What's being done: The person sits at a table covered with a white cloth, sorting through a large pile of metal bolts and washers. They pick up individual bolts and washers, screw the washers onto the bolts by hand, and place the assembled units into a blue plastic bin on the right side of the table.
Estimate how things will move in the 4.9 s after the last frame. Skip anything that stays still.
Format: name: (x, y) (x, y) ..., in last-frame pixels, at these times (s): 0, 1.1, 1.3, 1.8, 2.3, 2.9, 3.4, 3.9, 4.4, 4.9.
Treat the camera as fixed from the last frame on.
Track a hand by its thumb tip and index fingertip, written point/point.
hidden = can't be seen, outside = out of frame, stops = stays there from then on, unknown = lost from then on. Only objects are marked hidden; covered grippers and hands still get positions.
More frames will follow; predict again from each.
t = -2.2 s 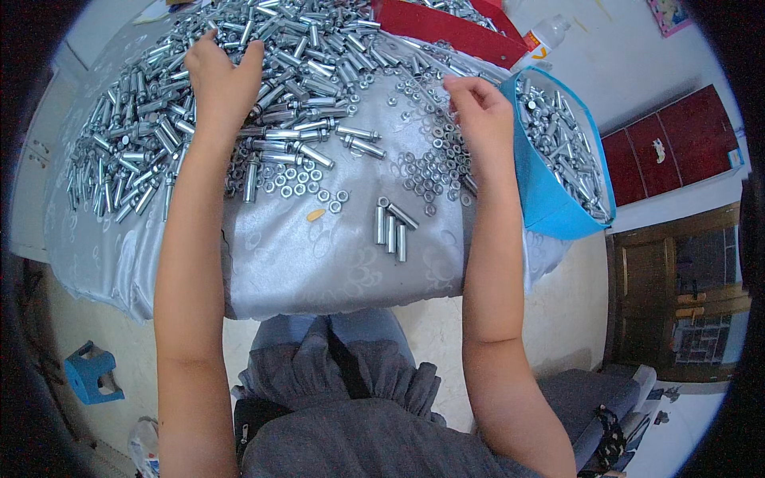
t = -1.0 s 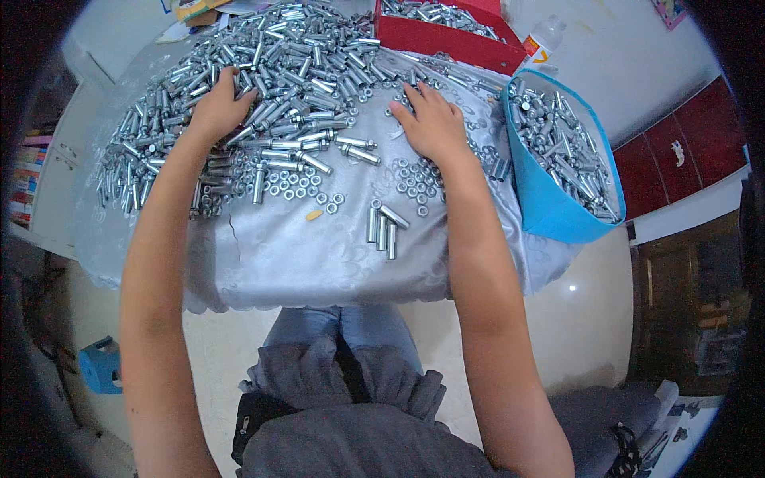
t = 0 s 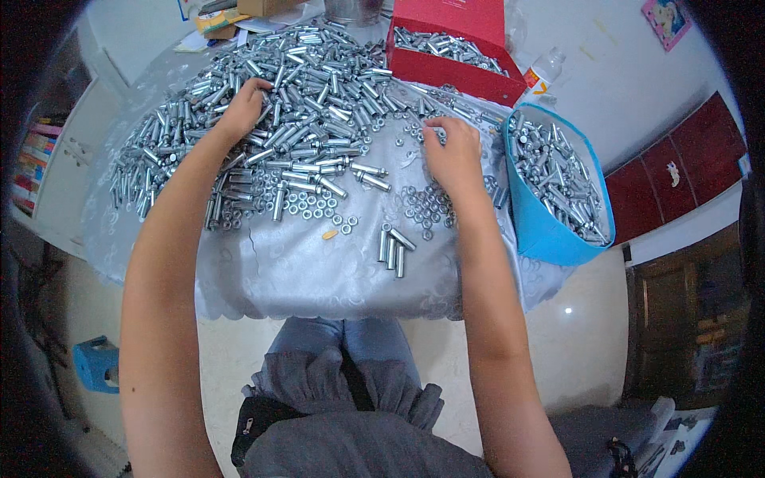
steel bolt: hidden hidden hidden hidden hidden (365, 144) (352, 127) (368, 138) (384, 145) (374, 145)
steel sleeve tube: hidden (420, 129) (432, 125) (430, 126) (434, 113) (400, 135) (406, 138) (394, 154) (401, 156) (385, 144)
left hand: (256, 95)/(268, 86) (258, 92)/(275, 73) (254, 87)/(271, 71) (247, 104)/(254, 83) (265, 115)/(279, 84) (374, 145)/(366, 130) (371, 135)/(363, 126) (383, 143)/(380, 137) (383, 145)/(385, 138) (379, 135)/(383, 142)
right hand: (428, 133)/(433, 123) (424, 131)/(423, 124) (438, 128)/(439, 120) (434, 128)/(435, 121) (428, 126)/(433, 108) (408, 135)/(401, 123) (404, 145)/(405, 130) (393, 168)/(400, 126) (395, 160)/(403, 142) (396, 149)/(400, 140)

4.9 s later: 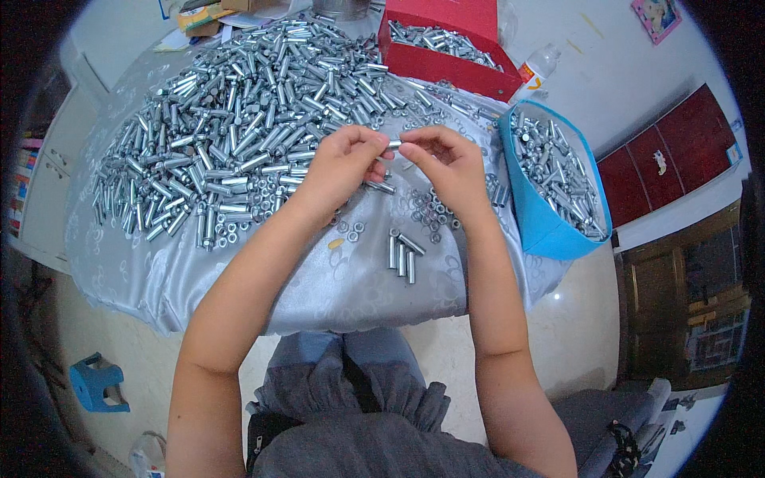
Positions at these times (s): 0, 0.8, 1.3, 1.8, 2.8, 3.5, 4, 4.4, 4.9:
steel bolt: (380, 146) (386, 143) (382, 144) (391, 156) (395, 142) (392, 155) (394, 158) (391, 155) (381, 155)
steel sleeve tube: (392, 145) hidden hidden hidden hidden hidden hidden hidden (376, 157)
small steel washer: hidden hidden (438, 163) (400, 156) (418, 135) hidden hidden hidden hidden
small steel washer: hidden hidden hidden hidden hidden (437, 160) (402, 156) (399, 153) (390, 153)
left hand: (386, 136)/(388, 143) (385, 132)/(390, 150) (381, 135)/(383, 150) (390, 148)/(395, 158) (398, 145)/(397, 163) (393, 146)/(394, 164) (397, 150)/(398, 166) (390, 144)/(392, 162) (386, 143)/(381, 154)
right hand: (405, 150)/(407, 140) (439, 156)/(446, 147) (441, 172)/(448, 165) (408, 159)/(404, 151) (423, 149)/(419, 144) (439, 167)/(443, 162) (407, 149)/(399, 146) (407, 145)/(399, 142) (399, 154)/(397, 143)

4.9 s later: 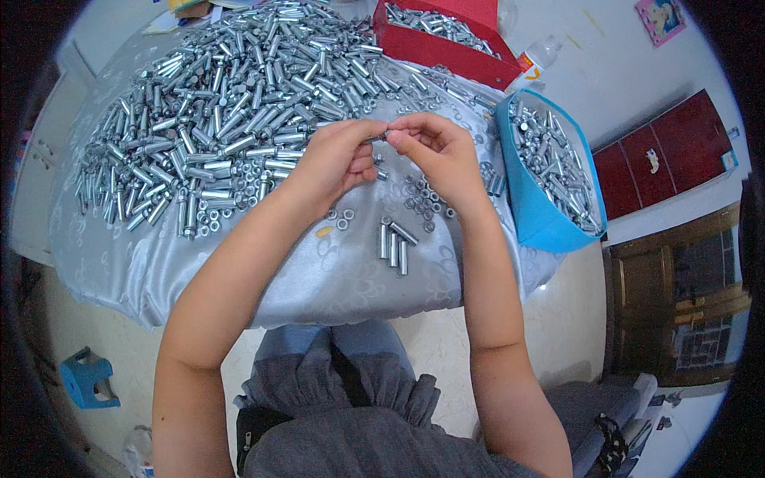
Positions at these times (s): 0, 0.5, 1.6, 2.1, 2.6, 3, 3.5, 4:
left hand: (380, 125)/(375, 138) (382, 125)/(384, 141) (384, 127)/(382, 148) (373, 111)/(377, 132) (371, 112)/(376, 135) (375, 114)/(378, 137) (377, 117)/(381, 136) (382, 119)/(374, 122)
right hand: (394, 137)/(392, 127) (406, 167)/(416, 162) (393, 149)/(396, 132) (393, 156)/(396, 147) (393, 165)/(394, 136) (391, 169)/(392, 143) (387, 163)/(392, 145) (394, 155)/(401, 148)

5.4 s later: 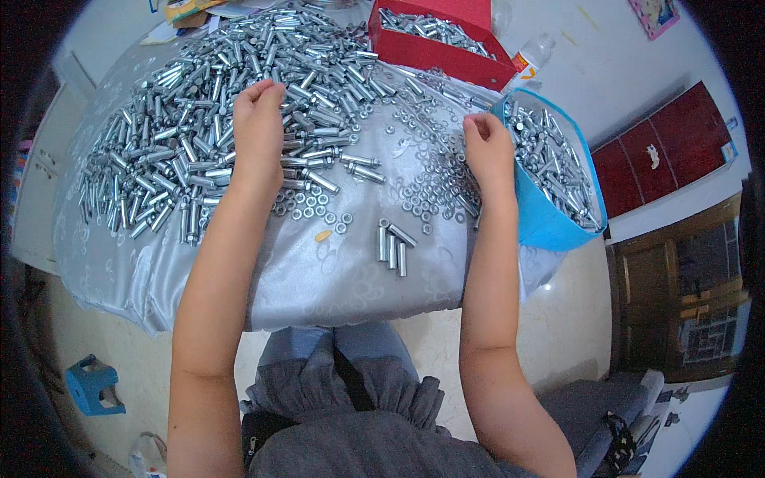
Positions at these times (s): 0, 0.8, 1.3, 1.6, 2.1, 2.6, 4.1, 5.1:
steel sleeve tube: hidden (464, 201) (423, 104) (419, 105) (414, 109) (407, 110) (397, 117) (404, 120)
left hand: (283, 81)/(273, 82) (223, 72)/(222, 70) (229, 107)/(228, 102) (224, 103)/(236, 82) (213, 94)/(238, 66) (224, 83)/(239, 64) (228, 91)/(226, 85) (373, 131)/(370, 131)
right hand: (466, 120)/(469, 124) (466, 207)/(474, 198) (420, 115)/(427, 102) (419, 117)/(424, 102) (415, 120)/(420, 105) (409, 119)/(413, 106) (399, 129)/(400, 112) (411, 121)/(403, 108)

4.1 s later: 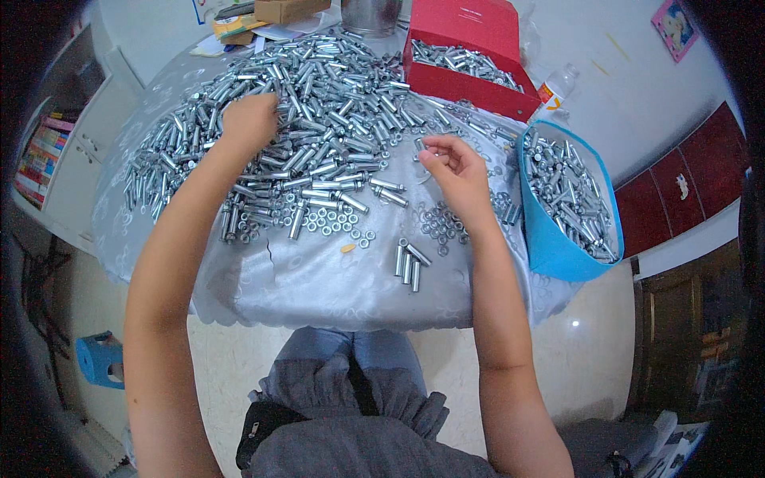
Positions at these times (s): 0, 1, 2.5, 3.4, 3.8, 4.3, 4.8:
steel sleeve tube: (421, 147) (427, 150) (405, 180) hidden hidden hidden hidden
steel bolt: hidden (395, 154) (398, 181) hidden hidden hidden hidden
left hand: (272, 112)/(271, 107) (398, 159)/(396, 158) (424, 186)/(423, 171) (378, 129)/(376, 148) (385, 140)/(375, 156) (377, 133)/(367, 150) (377, 136)/(369, 153)
right hand: (422, 157)/(425, 142) (432, 151)/(427, 138) (411, 190)/(401, 164) (484, 137)/(488, 134) (467, 161)/(469, 151) (488, 163)/(481, 153) (482, 170)/(483, 163)

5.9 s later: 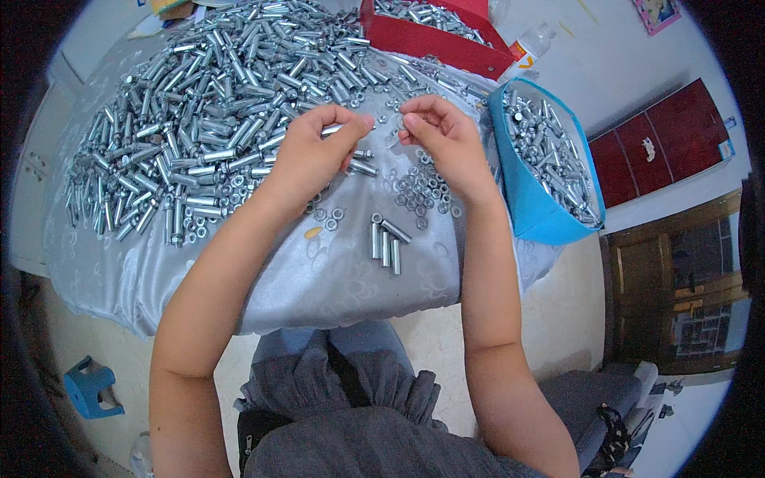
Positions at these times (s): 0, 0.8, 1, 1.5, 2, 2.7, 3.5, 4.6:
steel bolt: (356, 124) (377, 127) (376, 127) (376, 132) (369, 131) (380, 132) (373, 127) (379, 136)
small steel washer: (403, 117) (384, 123) (385, 124) (382, 129) (375, 129) (385, 132) hidden hidden
steel hex nut: hidden hidden hidden hidden hidden hidden (427, 162) (385, 130)
left hand: (369, 122)/(365, 133) (377, 118)/(366, 141) (374, 116)/(364, 139) (374, 122)/(370, 140) (364, 115)/(367, 132) (378, 120)/(386, 138) (372, 121)/(374, 142) (376, 130)/(373, 149)
right hand: (409, 117)/(402, 110) (390, 126)/(388, 113) (394, 123)/(394, 113) (389, 132)/(390, 123) (383, 133)/(379, 122) (424, 139)/(428, 126) (431, 165)/(437, 158) (392, 141)/(392, 125)

